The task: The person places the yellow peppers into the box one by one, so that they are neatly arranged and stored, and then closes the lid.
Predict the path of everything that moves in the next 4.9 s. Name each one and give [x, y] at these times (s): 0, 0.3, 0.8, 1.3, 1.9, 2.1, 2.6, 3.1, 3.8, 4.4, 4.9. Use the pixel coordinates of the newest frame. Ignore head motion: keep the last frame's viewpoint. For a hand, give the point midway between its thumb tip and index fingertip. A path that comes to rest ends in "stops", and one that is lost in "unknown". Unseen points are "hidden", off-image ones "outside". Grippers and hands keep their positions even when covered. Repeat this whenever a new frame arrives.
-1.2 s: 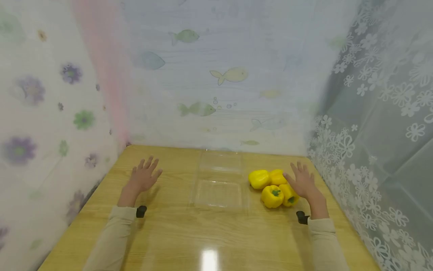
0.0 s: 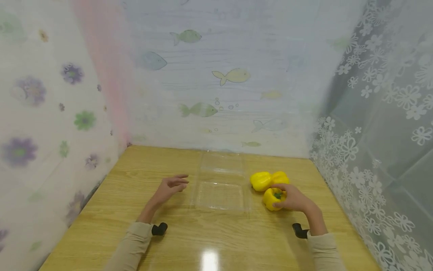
yellow bell pepper: [273, 199] [273, 199] [266, 197] stops
left hand: [185, 184] [190, 184] [193, 184] [195, 184] stops

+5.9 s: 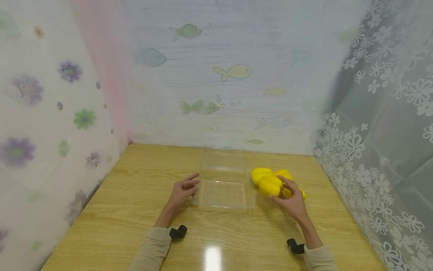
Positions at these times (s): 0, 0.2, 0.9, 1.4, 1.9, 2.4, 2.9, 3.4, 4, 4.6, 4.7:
yellow bell pepper: [271, 186] [269, 185] [257, 187] [248, 190] [242, 191] [236, 190] [232, 186] [226, 186] [217, 185] [211, 186] [211, 186]
right hand: [272, 186] [271, 186] [260, 188] [252, 190] [245, 190] [238, 189] [233, 186] [228, 184] [218, 181] [212, 182] [212, 182]

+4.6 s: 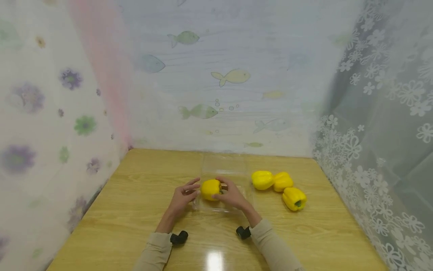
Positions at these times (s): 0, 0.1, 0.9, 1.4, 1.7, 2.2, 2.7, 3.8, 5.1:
yellow bell pepper: [262, 180] [262, 180] [262, 180] [262, 180] [262, 180] [262, 180] [262, 180] [262, 180] [264, 170]
right hand: [212, 186] [212, 186] [212, 182] [212, 180] [212, 180] [213, 180] [215, 176] [253, 166] [263, 170]

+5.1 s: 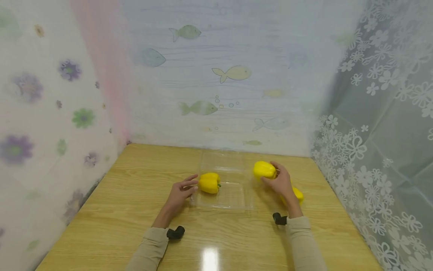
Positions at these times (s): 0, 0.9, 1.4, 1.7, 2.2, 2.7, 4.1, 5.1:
yellow bell pepper: [265, 170] [265, 165] [257, 167] [254, 171] [254, 172] [253, 171] [249, 168] [242, 172]
right hand: [264, 170] [266, 162] [258, 166] [255, 167] [257, 163] [255, 166] [249, 166] [243, 169]

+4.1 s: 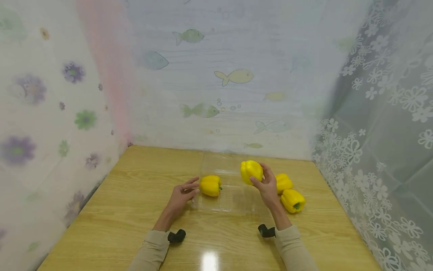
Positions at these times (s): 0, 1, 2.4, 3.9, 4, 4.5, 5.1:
yellow bell pepper: [252, 172] [245, 176] [236, 181] [236, 190] stops
right hand: [252, 170] [245, 173] [236, 179] [234, 187] stops

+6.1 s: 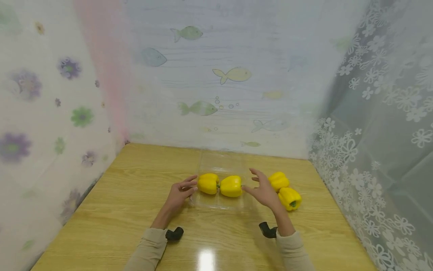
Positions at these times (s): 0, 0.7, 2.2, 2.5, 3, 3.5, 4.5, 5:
yellow bell pepper: [290, 199] [290, 199] [288, 198] [288, 198] [287, 199] [284, 199] [273, 190] [269, 184]
right hand: [245, 177] [264, 180] [289, 193] [288, 194] [287, 195] [282, 195] [274, 188] [271, 185]

